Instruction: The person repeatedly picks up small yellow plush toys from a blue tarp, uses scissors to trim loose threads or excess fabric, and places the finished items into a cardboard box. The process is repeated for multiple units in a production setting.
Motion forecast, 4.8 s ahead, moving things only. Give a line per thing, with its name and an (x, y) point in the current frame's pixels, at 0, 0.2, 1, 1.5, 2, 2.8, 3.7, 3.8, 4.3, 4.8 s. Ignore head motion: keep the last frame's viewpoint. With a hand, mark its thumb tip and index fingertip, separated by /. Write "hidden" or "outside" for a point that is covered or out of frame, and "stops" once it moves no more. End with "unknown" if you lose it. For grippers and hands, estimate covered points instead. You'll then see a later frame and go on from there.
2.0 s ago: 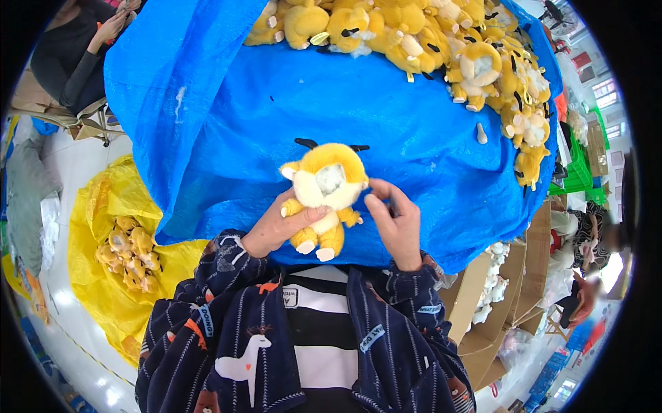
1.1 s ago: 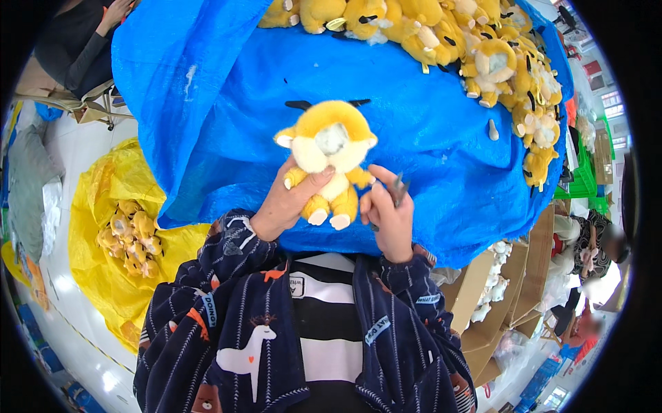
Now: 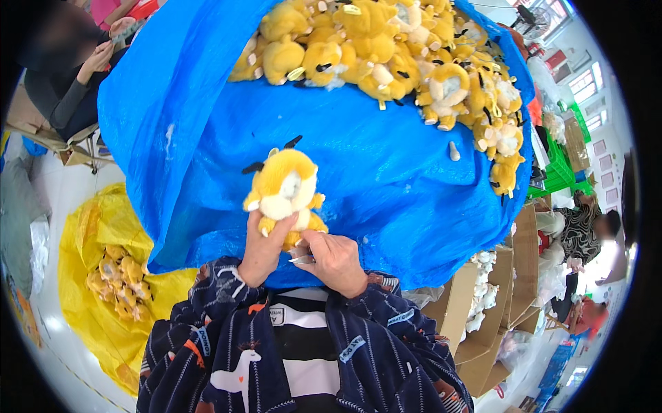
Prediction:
yellow plush toy: (387, 80) (387, 80) (380, 83) (305, 211) (307, 234) (307, 243) (323, 231) (321, 231) (319, 235) (315, 241)
small thread scissors: (304, 259) (313, 241) (403, 110) (370, 234) (344, 241) hidden (362, 210) (362, 210) (358, 211) (314, 267)
left hand: (293, 217)/(281, 198) (294, 224)/(275, 196) (88, 249)/(92, 216) (309, 221)/(301, 189) (308, 234)/(306, 215) (297, 245)/(302, 210) (306, 249)/(302, 228) (299, 241)/(298, 233) (312, 268)/(312, 230) (312, 265)/(309, 227)
right hand: (297, 255)/(305, 236) (298, 242)/(308, 239) (389, 104)/(394, 112) (363, 229)/(355, 252) (317, 244)/(325, 221) (321, 234)/(322, 223) (334, 216)/(335, 206) (335, 217)/(335, 206) (329, 219)/(328, 208) (310, 270)/(316, 250)

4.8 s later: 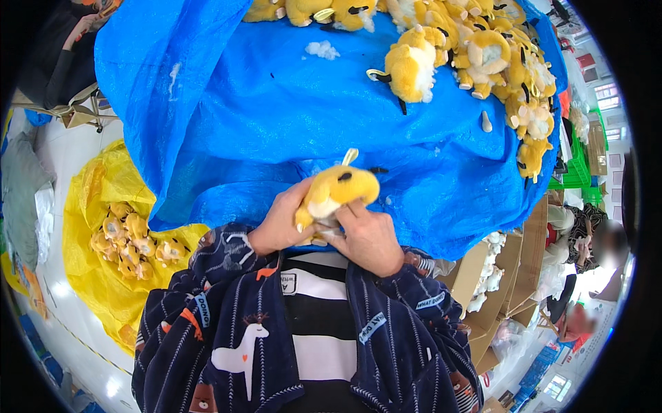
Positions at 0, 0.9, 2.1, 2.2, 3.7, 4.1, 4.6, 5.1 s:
yellow plush toy: (335, 198) (340, 206) (329, 175) (330, 177) (322, 168) (330, 175) (331, 151) (327, 165)
small thread scissors: (331, 227) (342, 228) (381, 210) (374, 211) (361, 222) (398, 208) (361, 225) (355, 221)
left hand: (329, 225)/(328, 183) (333, 233)/(334, 190) (327, 193)/(332, 170) (328, 195)/(333, 172) (273, 139)/(284, 156) (283, 141)/(292, 152) (325, 182)/(325, 152) (332, 192)/(330, 164)
right hand: (326, 230)/(334, 209) (330, 239)/(341, 214) (358, 205)/(364, 186) (354, 206)/(359, 189) (345, 220)/(357, 202) (371, 197)/(372, 196) (352, 213)/(363, 198) (339, 214)/(354, 216)

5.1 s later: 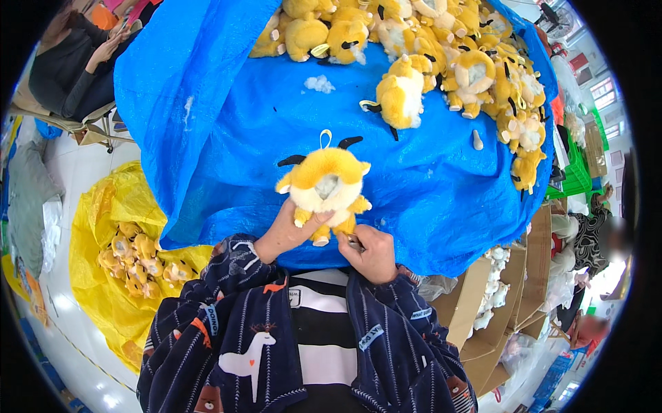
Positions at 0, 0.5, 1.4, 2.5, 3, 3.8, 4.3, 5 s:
yellow plush toy: (326, 191) (335, 197) (338, 201) hidden hidden hidden hidden hidden
yellow plush toy: (402, 92) (402, 92) (402, 92) (392, 117) (333, 196) (324, 211) (333, 207) (332, 218)
small thread scissors: (354, 242) (353, 239) (394, 225) (444, 143) (397, 199) (397, 194) hidden hidden
left hand: (331, 215)/(329, 189) (336, 215)/(337, 197) (330, 207)/(331, 186) (323, 217)/(320, 170) (333, 213)/(321, 166) (318, 211)/(325, 189) (319, 214)/(329, 181) (325, 217)/(333, 187)
right hand: (338, 236)/(353, 238) (348, 230)/(348, 219) (369, 222)/(380, 201) (415, 135)/(429, 110) (367, 198)/(378, 168) (368, 188)/(376, 180) (341, 215)/(356, 193) (338, 220)/(351, 196)

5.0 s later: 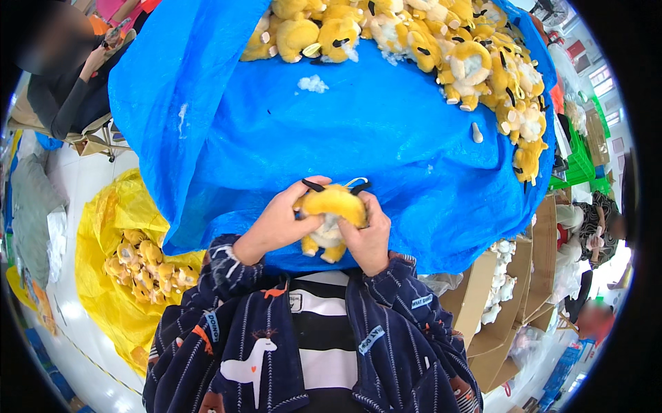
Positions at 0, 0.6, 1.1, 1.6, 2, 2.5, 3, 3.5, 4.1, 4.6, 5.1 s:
yellow plush toy: (331, 218) (341, 215) (336, 222) (322, 208) (330, 211) (329, 208) (329, 200) (347, 194) (334, 164) (344, 157) (324, 169)
small thread scissors: hidden (387, 202) (338, 248) (370, 245) (378, 207) (364, 235) (377, 223) (397, 216) (355, 228) (383, 222) (373, 229)
left hand: (323, 217)/(330, 187) (316, 233)/(323, 180) (334, 248)/(333, 199) (327, 226)/(329, 198) (330, 220)/(328, 191) (301, 186)/(314, 176) (291, 168)/(304, 165) (328, 220)/(329, 188) (320, 206)/(319, 170) (320, 207)/(315, 184) (291, 170)/(301, 156)
right hand: (337, 220)/(349, 196) (355, 204)/(362, 195) (325, 254)/(330, 229) (347, 247)/(352, 218) (361, 215)/(352, 219) (347, 229)/(351, 221) (357, 219)/(351, 212) (379, 209)/(365, 206) (340, 223)/(348, 207) (357, 209)/(368, 206) (351, 219)/(359, 203)

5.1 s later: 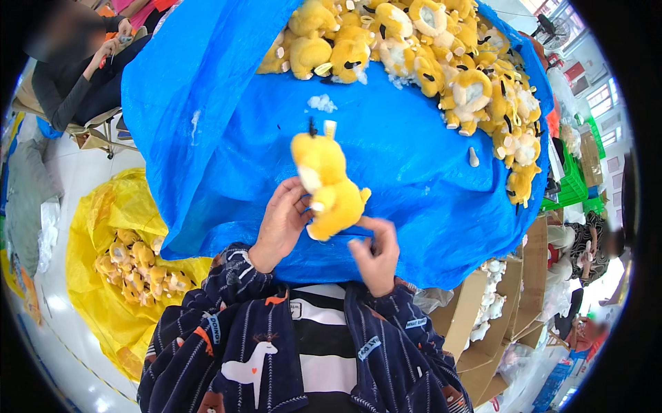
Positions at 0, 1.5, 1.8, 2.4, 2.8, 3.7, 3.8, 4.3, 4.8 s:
yellow plush toy: (351, 57) (351, 57) (351, 57) (364, 102) (331, 228) (317, 240) (315, 235) (328, 236) (335, 240)
small thread scissors: (372, 246) (375, 81) (377, 109) (412, 128) (374, 214) (375, 223) (386, 218) (377, 232) (388, 226)
tuft of white stuffing: (322, 103) (344, 98) (362, 103) (383, 130) (360, 227) hidden hidden hidden hidden
left hand: (296, 185)/(306, 172) (335, 103)/(331, 93) (335, 105)/(340, 90) (340, 123)/(338, 111) (328, 206)/(333, 193) (303, 201)/(313, 201) (294, 196)/(305, 196) (321, 233)/(325, 210) (308, 232)/(326, 197)
right hand: (352, 235)/(360, 220) (357, 83)/(360, 81) (362, 110)/(363, 104) (386, 113)/(387, 111) (356, 215)/(360, 197) (350, 222)/(349, 218) (364, 213)/(368, 203) (352, 232)/(348, 226) (372, 226)/(362, 223)

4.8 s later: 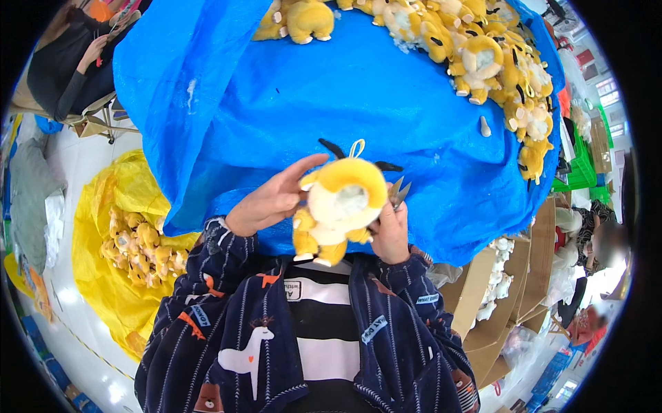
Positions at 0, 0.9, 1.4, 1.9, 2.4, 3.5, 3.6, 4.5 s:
yellow plush toy: (340, 209) (352, 201) (333, 183) (330, 172) (323, 167) (347, 165) (346, 166) (326, 163)
small thread scissors: (396, 195) (350, 216) (414, 181) (388, 192) (381, 205) (391, 201) (383, 208) (357, 216)
left hand: (311, 200)/(330, 163) (348, 219)/(342, 177) (337, 206)/(339, 175) (330, 183)/(330, 163) (322, 186)/(326, 161) (314, 190)/(325, 181) (311, 186)/(326, 179) (323, 195)/(319, 156)
right hand: (379, 194)/(369, 192) (334, 228)/(345, 202) (390, 179)/(399, 169) (377, 188)/(365, 181) (359, 200)/(356, 202) (363, 196)/(366, 201) (359, 203)/(365, 204) (343, 215)/(338, 231)

